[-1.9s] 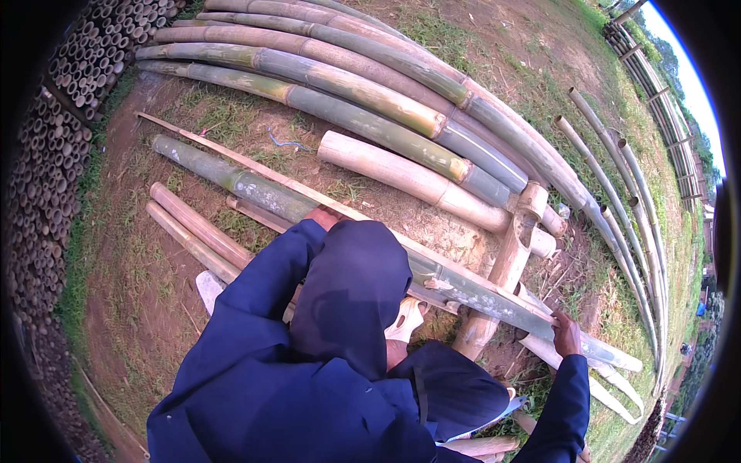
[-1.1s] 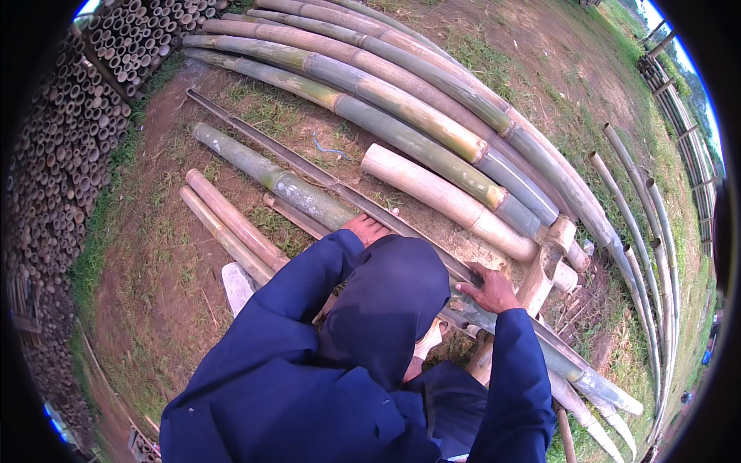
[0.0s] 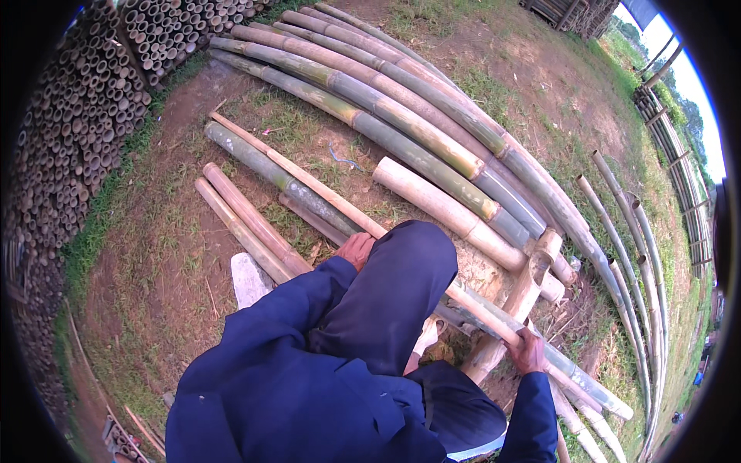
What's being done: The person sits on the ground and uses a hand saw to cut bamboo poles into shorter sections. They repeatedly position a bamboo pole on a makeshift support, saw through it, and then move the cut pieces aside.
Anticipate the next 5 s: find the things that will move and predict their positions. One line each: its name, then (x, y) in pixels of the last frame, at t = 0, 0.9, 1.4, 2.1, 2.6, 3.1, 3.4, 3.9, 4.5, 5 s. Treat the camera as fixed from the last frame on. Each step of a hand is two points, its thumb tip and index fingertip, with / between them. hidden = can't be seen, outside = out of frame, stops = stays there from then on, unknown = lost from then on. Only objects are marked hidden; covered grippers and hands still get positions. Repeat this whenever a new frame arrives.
long tan split bamboo strip: (373, 227) (367, 230) (372, 231) (370, 239) (368, 240) (356, 232) (366, 240) (357, 214) (395, 213) (417, 228)
green bamboo pole with white patches: (347, 229) (334, 223) (337, 230) (338, 237) (335, 235) (345, 244) (341, 242) (332, 215) (397, 226) (417, 239)
left hand: (370, 255)/(375, 240) (354, 219)/(355, 222) (363, 226)/(362, 232) (363, 231)/(367, 242) (364, 228)/(364, 245) (395, 251)/(396, 235) (403, 265)/(408, 253) (387, 249)/(395, 236) (355, 200)/(383, 159) (401, 235)/(413, 203)
right hand: (502, 343)/(516, 336) (521, 346)/(528, 340) (528, 347)/(538, 331) (519, 352)/(530, 336) (518, 350)/(527, 333) (513, 359)/(529, 330) (515, 360)/(529, 332) (505, 345)/(518, 318) (436, 265)/(448, 238) (452, 278)/(468, 248)

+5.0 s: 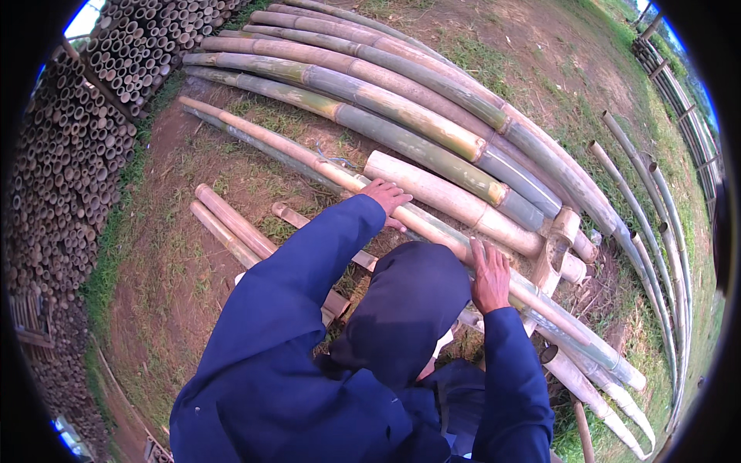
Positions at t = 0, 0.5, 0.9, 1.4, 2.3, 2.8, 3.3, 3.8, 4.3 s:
long tan split bamboo strip: (415, 222) (474, 253) (493, 267) (492, 262) (470, 257) (506, 271) (479, 250) (443, 230) (440, 226)
green bamboo pole with white patches: (417, 235) (468, 266) (486, 278) (539, 316) (542, 323) (503, 287) (475, 266) stops
hand saw with orange handle: (512, 441) (512, 441) (512, 441) (512, 441) (512, 441) (492, 439) (490, 441) (483, 432) outside
left hand: (399, 232)/(408, 194) (377, 210)/(393, 174) (462, 214)/(481, 166) (530, 318)/(547, 290) (526, 323)/(543, 299) (486, 286)/(504, 260) (458, 267)/(478, 240) (461, 273)/(482, 245) (465, 275)/(485, 246)
right hand: (460, 272)/(473, 238) (505, 298)/(522, 277) (504, 289)/(510, 272) (492, 274)/(500, 262) (478, 449)/(492, 447) (442, 456)/(453, 456) (424, 443)/(432, 441) (434, 424)/(440, 421) (505, 428)/(515, 424)

